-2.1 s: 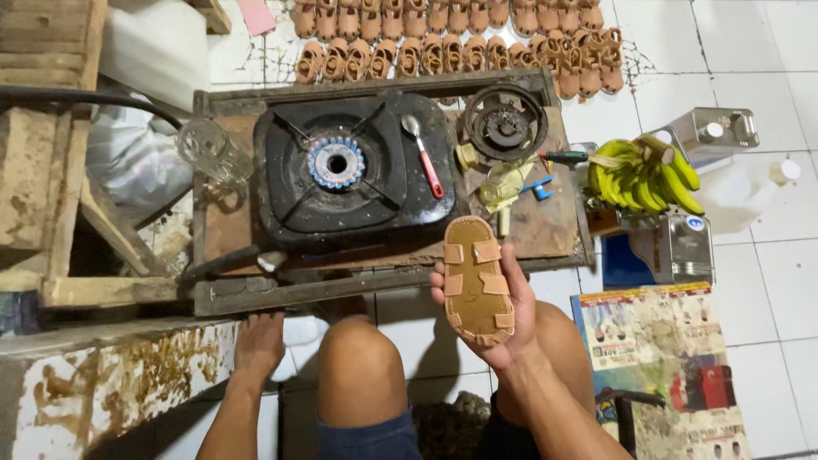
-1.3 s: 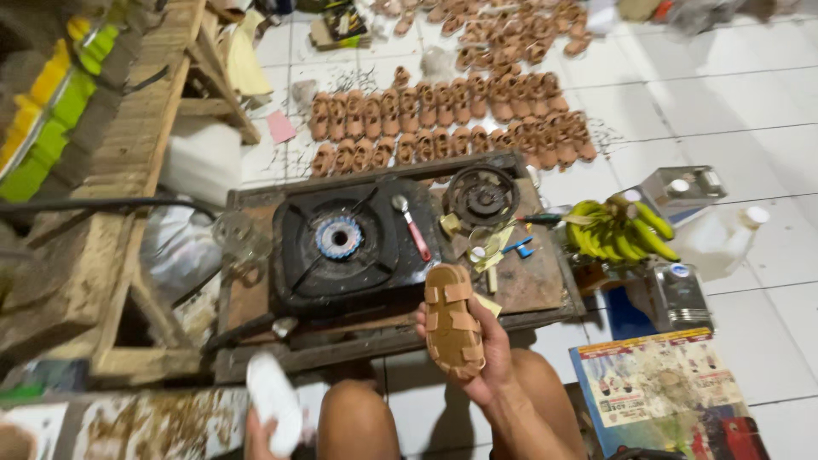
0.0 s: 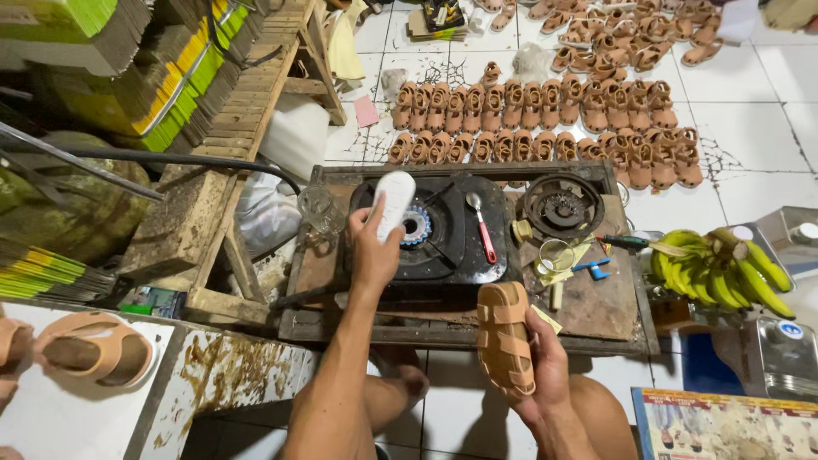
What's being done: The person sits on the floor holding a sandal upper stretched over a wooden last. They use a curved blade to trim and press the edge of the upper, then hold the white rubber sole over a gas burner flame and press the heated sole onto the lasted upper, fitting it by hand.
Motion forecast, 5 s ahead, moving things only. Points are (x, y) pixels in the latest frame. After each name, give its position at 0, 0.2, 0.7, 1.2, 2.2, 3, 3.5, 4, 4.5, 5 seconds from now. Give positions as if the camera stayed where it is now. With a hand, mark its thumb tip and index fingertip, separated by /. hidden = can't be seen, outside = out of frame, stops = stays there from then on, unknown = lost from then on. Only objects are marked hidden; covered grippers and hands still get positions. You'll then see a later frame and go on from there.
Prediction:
tan sandal upper on wooden last: (505, 337) (504, 335) (394, 200) (396, 212) (468, 296) outside outside outside outside outside
white rubber sole: (392, 204) (391, 212) (342, 237) (315, 231) (353, 299) (438, 430) (447, 430) (455, 448) outside outside
left hand: (402, 224)/(382, 183) (399, 229)/(372, 192) (324, 222)/(319, 207) (266, 225)/(307, 196) (293, 283)/(344, 252) (412, 455)/(439, 394) (417, 451)/(448, 399) outside/(457, 424) outside/(449, 459) outside
right hand: (533, 312)/(500, 308) (529, 307)/(499, 303) (378, 194)/(398, 181) (382, 214)/(396, 191) (489, 263)/(448, 267) outside/(510, 432) outside/(510, 438) outside outside outside

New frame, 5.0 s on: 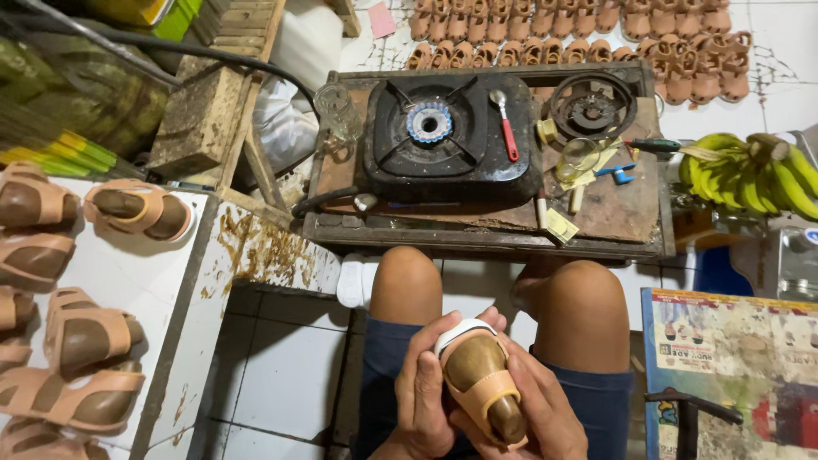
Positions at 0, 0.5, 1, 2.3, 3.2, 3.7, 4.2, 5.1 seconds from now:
tan sandal upper on wooden last: (484, 386) (483, 393) (481, 394) (484, 398) (499, 376) (495, 371) (495, 372) (517, 434)
white rubber sole: (463, 332) (460, 339) (457, 341) (455, 350) (458, 367) (453, 376) (449, 370) (514, 379)
left hand: (424, 357)/(456, 316) (425, 368)/(457, 326) (420, 370)/(454, 329) (424, 376)/(454, 339) (468, 424)/(460, 322) (452, 455)/(462, 334) (439, 437)/(453, 329) (475, 427)/(510, 372)
right hand: (462, 413)/(513, 358) (506, 399)/(514, 362) (486, 407)/(508, 363) (456, 427)/(509, 356) (493, 403)/(505, 347) (489, 395)/(497, 345) (491, 394)/(500, 343) (543, 457)/(517, 440)

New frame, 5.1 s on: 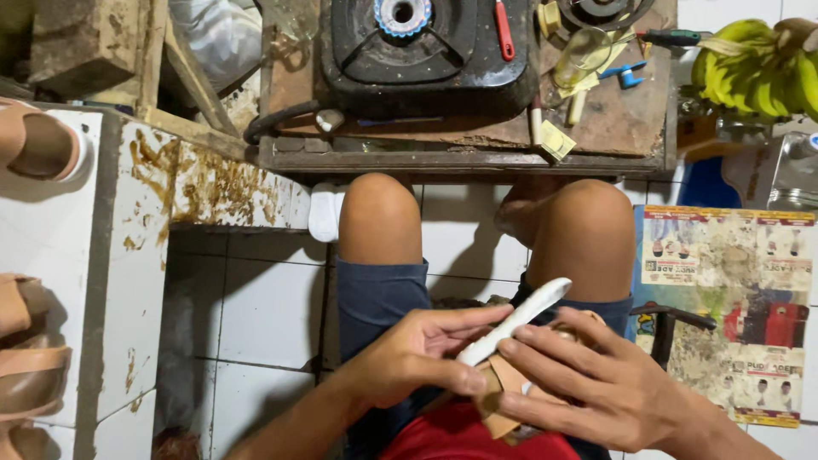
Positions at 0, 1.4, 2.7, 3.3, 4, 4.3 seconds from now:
tan sandal upper on wooden last: (518, 381) (495, 421) (468, 337) (488, 184) (519, 192) (517, 219)
white rubber sole: (514, 322) (486, 368) (501, 309) (494, 242) (513, 214) (516, 240)
left hand: (471, 378)/(507, 312) (449, 381)/(484, 380) (464, 317)/(464, 276) (510, 267)/(481, 175) (538, 224)/(528, 175) (531, 256)/(518, 206)
right hand: (544, 400)/(520, 390) (505, 423)/(520, 369) (523, 376)/(519, 292) (487, 336)/(518, 280) (544, 239)/(558, 202) (556, 266)/(526, 262)

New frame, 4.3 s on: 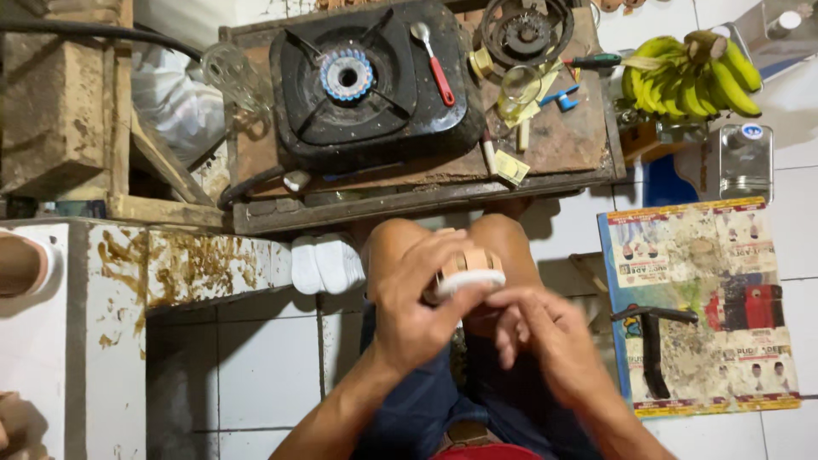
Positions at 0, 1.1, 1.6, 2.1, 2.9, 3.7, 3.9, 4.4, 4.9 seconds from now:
tan sandal upper on wooden last: (467, 262) (458, 384) (467, 393) (470, 397) (523, 391) (462, 353) (458, 344) (465, 342) (464, 334)
white rubber sole: (469, 281) (481, 345) (489, 360) (494, 365) (507, 332) (489, 335) (487, 326) (495, 336) (490, 321)
dark metal cobbler's hammer: (651, 325) (651, 325) (651, 325) (651, 325) (651, 325) (645, 317) (639, 322) (572, 300) (578, 332)
left hand: (486, 294)/(465, 250) (459, 393)/(461, 326) (496, 430)/(478, 343) (497, 429)/(480, 348) (472, 344)/(489, 316) (436, 329)/(446, 281) (428, 315)/(447, 278) (459, 333)/(472, 295) (459, 323)/(475, 290)
right hand: (516, 296)/(492, 293) (505, 375)/(488, 328) (517, 386)/(511, 349) (534, 396)/(520, 357) (545, 445)/(526, 323) (617, 319)/(635, 290) (624, 313)/(628, 289) (529, 316)/(504, 309) (529, 345)/(507, 326)

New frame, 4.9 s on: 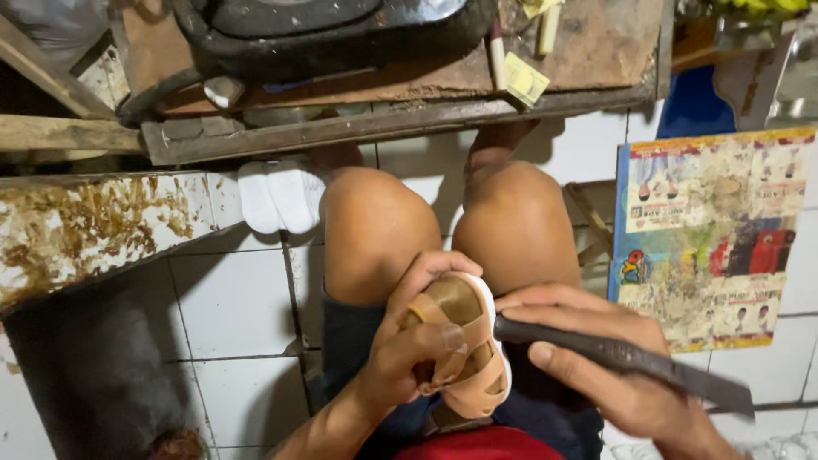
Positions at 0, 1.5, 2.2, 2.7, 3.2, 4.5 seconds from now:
tan sandal upper on wooden last: (458, 342) (466, 327) (485, 369) (477, 371) (469, 363) (457, 337)
white rubber sole: (493, 326) (496, 297) (503, 348) (513, 350) (506, 342) (491, 291)
dark metal cobbler's hammer: (616, 358) (650, 441) (633, 324) (631, 297) (627, 365) (611, 399)
left hand: (452, 334)/(473, 275) (387, 294)/(416, 264) (513, 422)/(498, 348) (507, 391)/(493, 335) (468, 318)/(482, 301) (479, 317)/(468, 285)
right hand: (542, 356)/(513, 325) (596, 408)/(560, 355) (584, 359)/(537, 344) (576, 347)/(532, 333) (561, 381)/(529, 350) (529, 385)/(509, 355)

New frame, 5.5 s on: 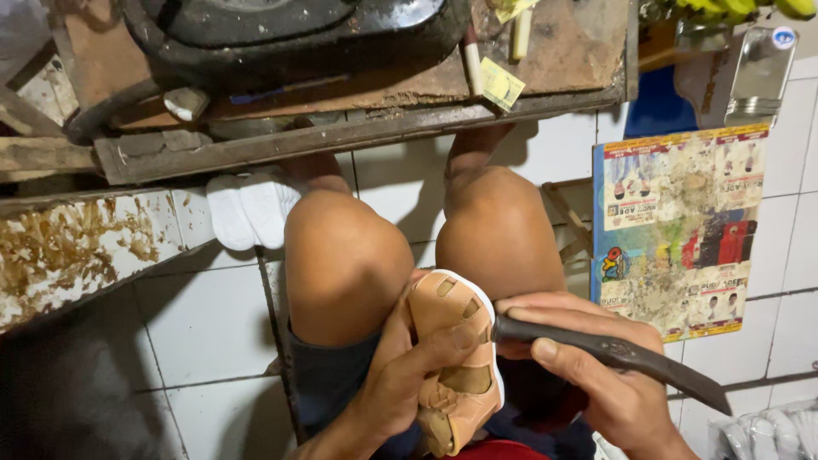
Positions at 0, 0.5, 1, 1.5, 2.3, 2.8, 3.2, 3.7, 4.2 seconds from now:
tan sandal upper on wooden last: (452, 358) (458, 360) (463, 373) (489, 357) (499, 365) (523, 444) (433, 306) (453, 311) (450, 304)
white rubber sole: (489, 326) (493, 316) (503, 341) (492, 324) (497, 333) (523, 381) (480, 279) (497, 276) (494, 270)
dark metal cobbler's hammer: (611, 350) (627, 331) (638, 336) (658, 317) (630, 282) (670, 295) (640, 404) (634, 402) (623, 436)
left hand: (463, 333)/(459, 295) (483, 350)/(465, 307) (485, 347)/(473, 319) (523, 385)/(492, 339) (525, 393)/(497, 335) (516, 434)/(476, 347) (451, 296)/(426, 248) (486, 297)/(378, 249) (478, 297)/(378, 240)
right hand: (539, 347)/(515, 317) (553, 335)/(523, 307) (564, 354)/(531, 325) (576, 358)/(538, 334) (558, 351)/(518, 331) (601, 326)/(555, 300) (611, 395)/(561, 341) (575, 366)/(557, 323) (569, 387)/(566, 343)

